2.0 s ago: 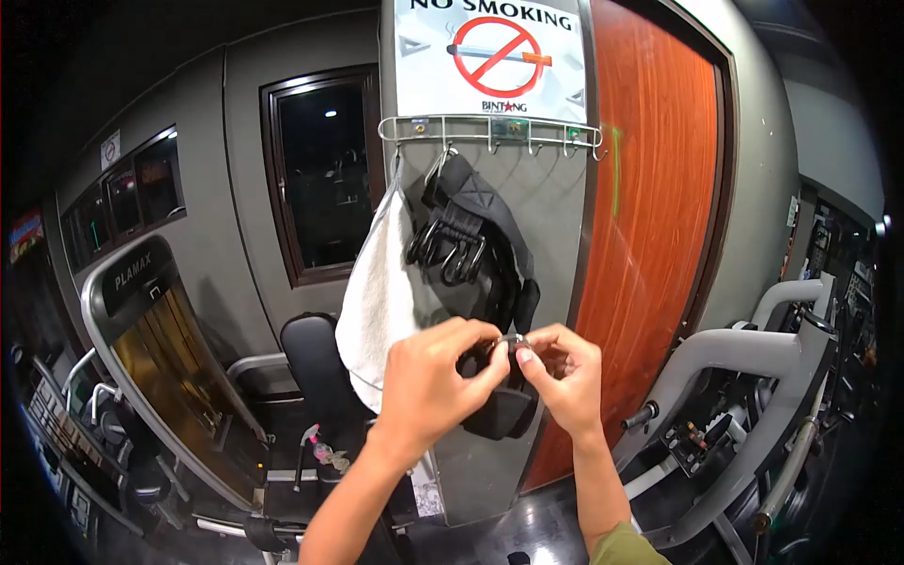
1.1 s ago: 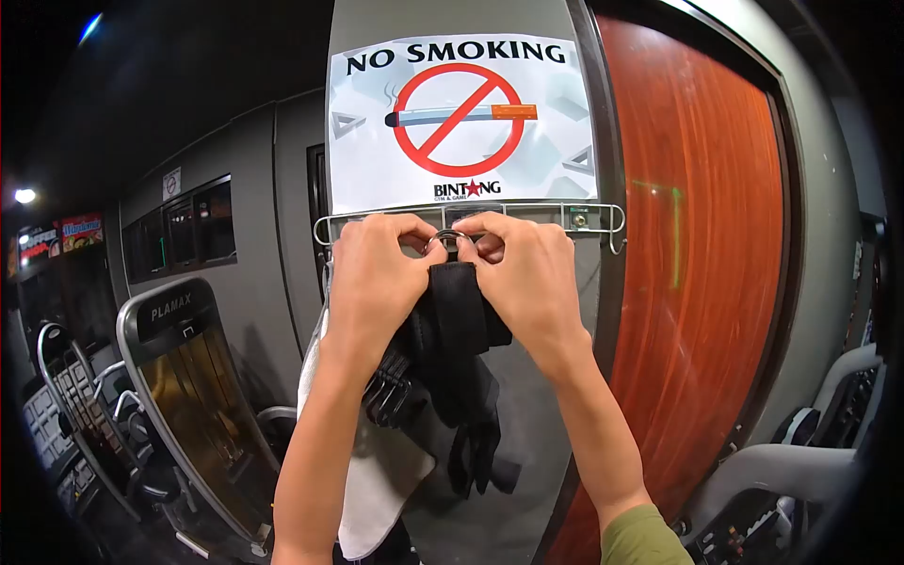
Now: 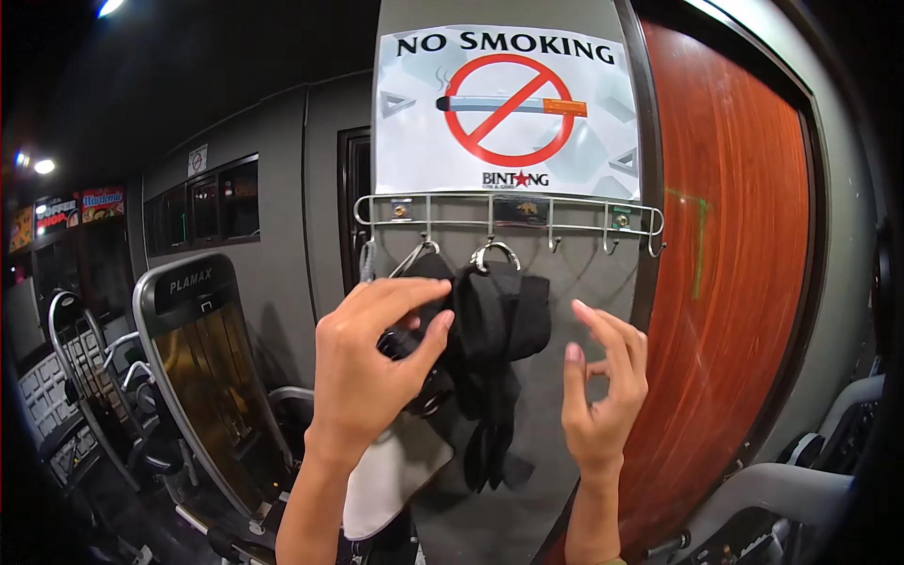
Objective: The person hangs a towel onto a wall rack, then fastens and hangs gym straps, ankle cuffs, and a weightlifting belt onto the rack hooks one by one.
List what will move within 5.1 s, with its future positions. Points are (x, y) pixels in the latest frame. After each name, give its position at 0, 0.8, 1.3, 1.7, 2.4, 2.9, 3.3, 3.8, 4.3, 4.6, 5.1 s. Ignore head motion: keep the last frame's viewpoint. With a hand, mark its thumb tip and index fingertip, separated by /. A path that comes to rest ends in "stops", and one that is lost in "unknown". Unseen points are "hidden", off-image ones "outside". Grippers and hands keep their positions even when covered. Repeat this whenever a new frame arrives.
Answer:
black ankle cuff with metal ring: hidden hidden (231, 547) (229, 550) outside (147, 562) outside outside outside outside outside
left hand: (443, 315)/(442, 285) (209, 526)/(213, 521) outside/(212, 543) (227, 556)/(229, 561) outside unknown
right hand: (567, 349)/(567, 306) (253, 554)/(247, 538) (243, 556)/(231, 537) (247, 559)/(229, 532) (235, 555)/(224, 545) outside/(176, 557) outside outside outside outside outside

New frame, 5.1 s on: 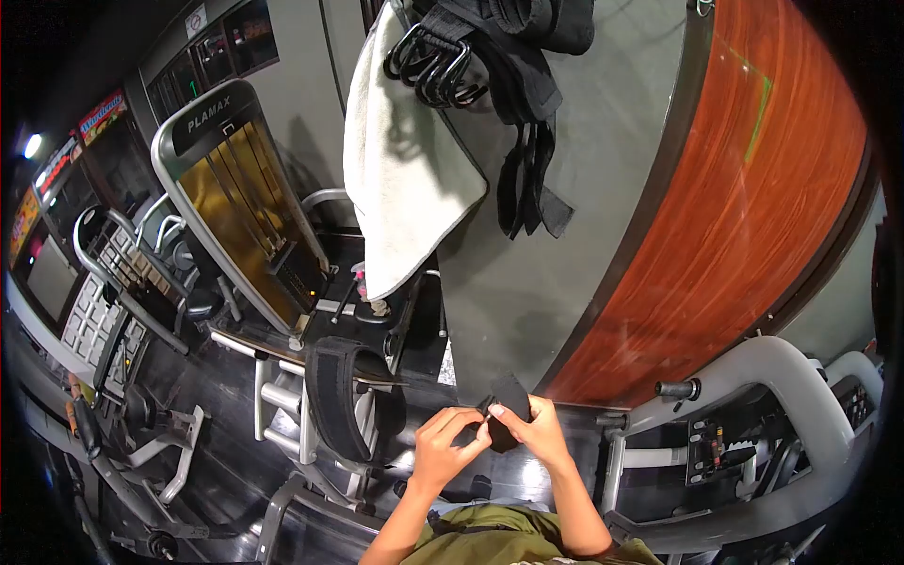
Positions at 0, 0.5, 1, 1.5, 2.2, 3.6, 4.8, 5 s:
black ankle cuff with metal ring: (501, 417) (493, 431) (488, 426) (494, 415) (483, 419) (492, 374) (477, 373) (467, 377)
left hand: (487, 425)/(481, 415) (477, 426)/(470, 416) (471, 418)/(470, 413) (479, 418)/(474, 409) (476, 411)/(477, 404) (418, 393)/(417, 377) (460, 422)/(462, 409) (458, 414)/(455, 409)
right hand: (494, 408)/(496, 415) (494, 409)/(489, 401) (496, 401)/(497, 401) (496, 395)/(497, 393) (472, 419)/(475, 382) (534, 337)/(496, 339) (512, 355)/(450, 359) (497, 361)/(443, 366)

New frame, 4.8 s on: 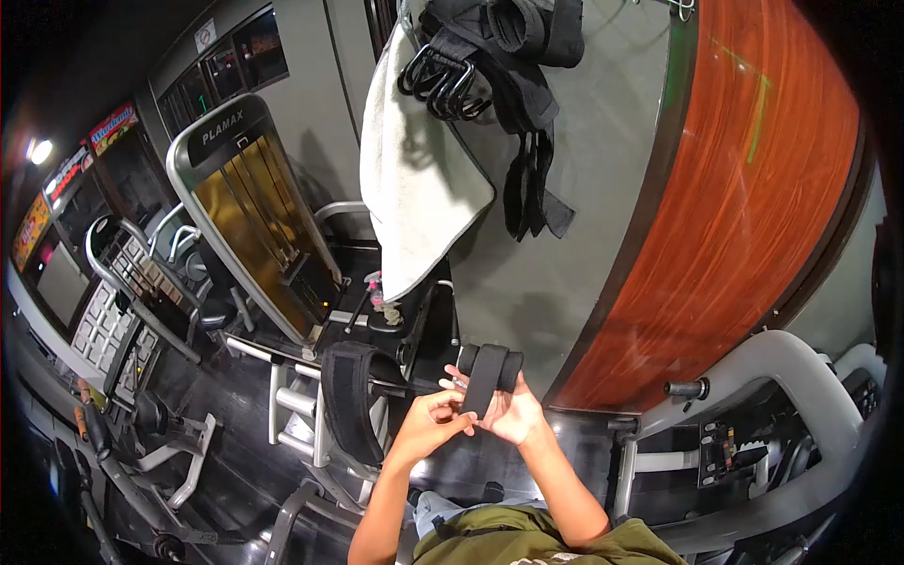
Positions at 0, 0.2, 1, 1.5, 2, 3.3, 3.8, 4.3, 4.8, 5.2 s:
black ankle cuff with metal ring: (489, 370) (479, 374) (470, 376) (465, 380) (492, 365) (675, 127) (643, 41) (635, 63) (640, 55) (640, 55)
left hand: (473, 417)/(475, 404) (471, 410)/(468, 405) (462, 385)/(446, 383) (467, 390)/(449, 358) (501, 397)/(460, 342) (687, 60)/(661, 56) outside (623, 8)/outside (650, 76)/(641, 66) (417, 187)/(413, 180)
right hand: (522, 352)/(463, 357) (508, 359)/(456, 364) (504, 376)/(463, 387) (484, 392)/(484, 394) (517, 370)/(514, 381) (684, 47)/(680, 60) outside (657, 13)/(657, 10) (688, 92)/(684, 57) (468, 264)/(461, 234)

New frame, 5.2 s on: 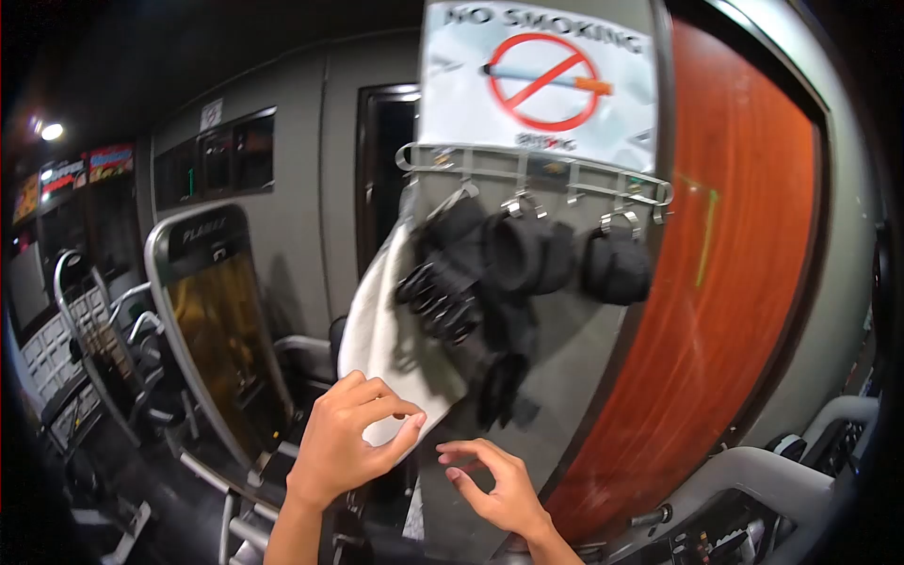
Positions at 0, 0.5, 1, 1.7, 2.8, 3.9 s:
wide black weightlifting belt: (319, 548) (319, 548) (319, 541) (332, 554) (396, 533) (389, 544)
left hand: (412, 414)/(410, 408) (271, 505)/(269, 506) (306, 544)/(291, 534) (310, 536)/(317, 523) (328, 551)/(325, 496) (355, 552)/(335, 531)
right hand: (449, 469)/(444, 444) (320, 528)/(316, 509) (319, 542)/(315, 515) (357, 532)/(354, 509) (469, 512)/(478, 516) (476, 532)/(451, 532)

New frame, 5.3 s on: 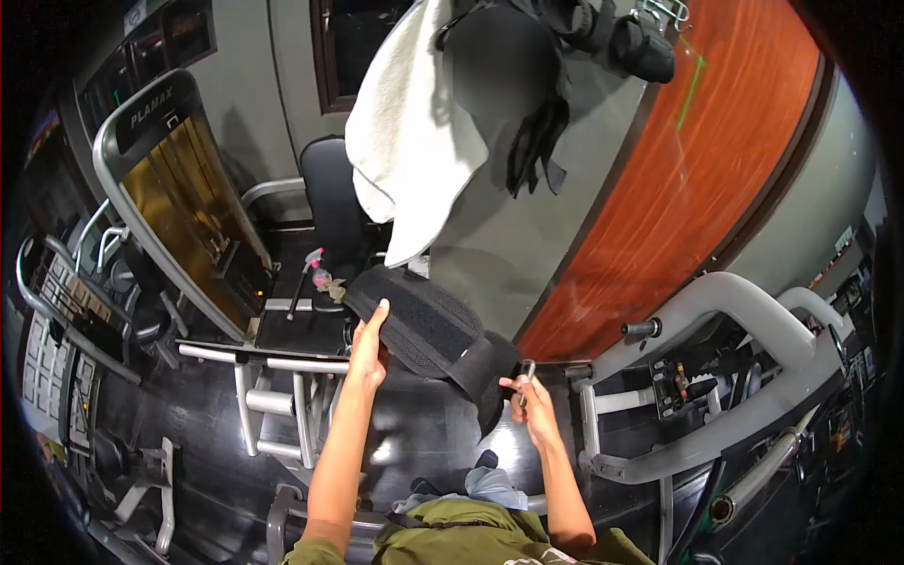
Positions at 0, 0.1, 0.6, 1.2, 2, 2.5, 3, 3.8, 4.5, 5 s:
wide black weightlifting belt: (431, 336) (434, 334) (475, 374) (471, 395) (451, 387) (459, 418) (444, 422) (456, 422) (478, 416) (468, 420)
left hand: (384, 298)/(389, 294) (391, 292)/(398, 295) (484, 401)/(477, 372) (473, 415)/(473, 393) (422, 349)/(426, 332) (443, 396)/(454, 382) (440, 406)/(452, 395) (489, 440)/(479, 438) (470, 428)/(479, 384) (478, 408)/(474, 383)
right hand: (524, 372)/(512, 381) (513, 374)/(510, 385) (472, 374)/(499, 372) (523, 367)/(509, 384) (503, 390)/(491, 405) (489, 405)/(496, 409) (484, 412)/(489, 414) (501, 404)/(492, 389) (550, 379)/(566, 364) (589, 286)/(621, 264)

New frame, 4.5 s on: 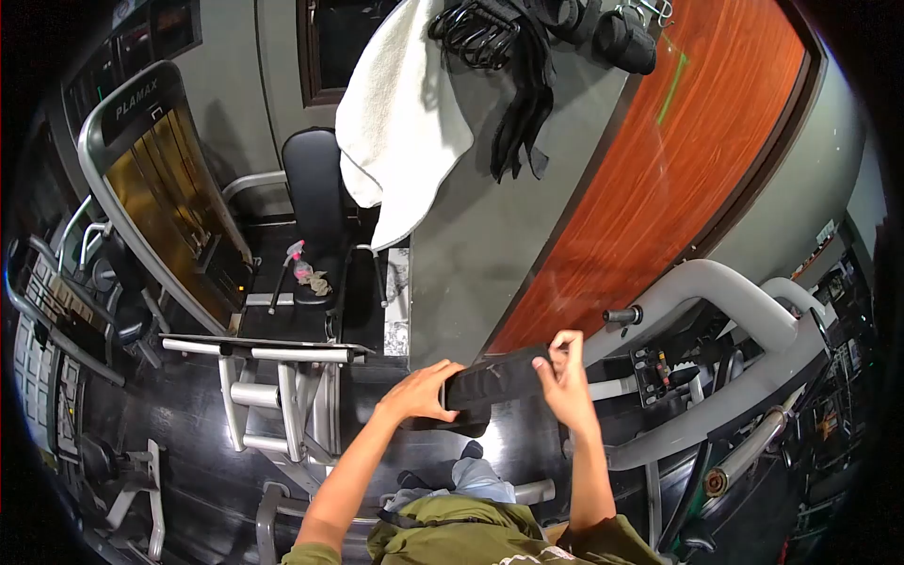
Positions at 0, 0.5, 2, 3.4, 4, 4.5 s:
wide black weightlifting belt: (466, 398) (458, 399) (472, 335) (469, 316) (530, 389) (533, 369)
left hand: (458, 411)/(466, 367) (465, 391)/(460, 366) (416, 282)/(422, 272) (393, 293)/(414, 280) (503, 442)/(550, 379) (476, 368)/(504, 308)
right hand: (536, 358)/(553, 343) (576, 258)/(606, 237) (575, 442)/(569, 436) (496, 398)/(535, 369) (519, 374)/(537, 353) (578, 404)/(609, 346)

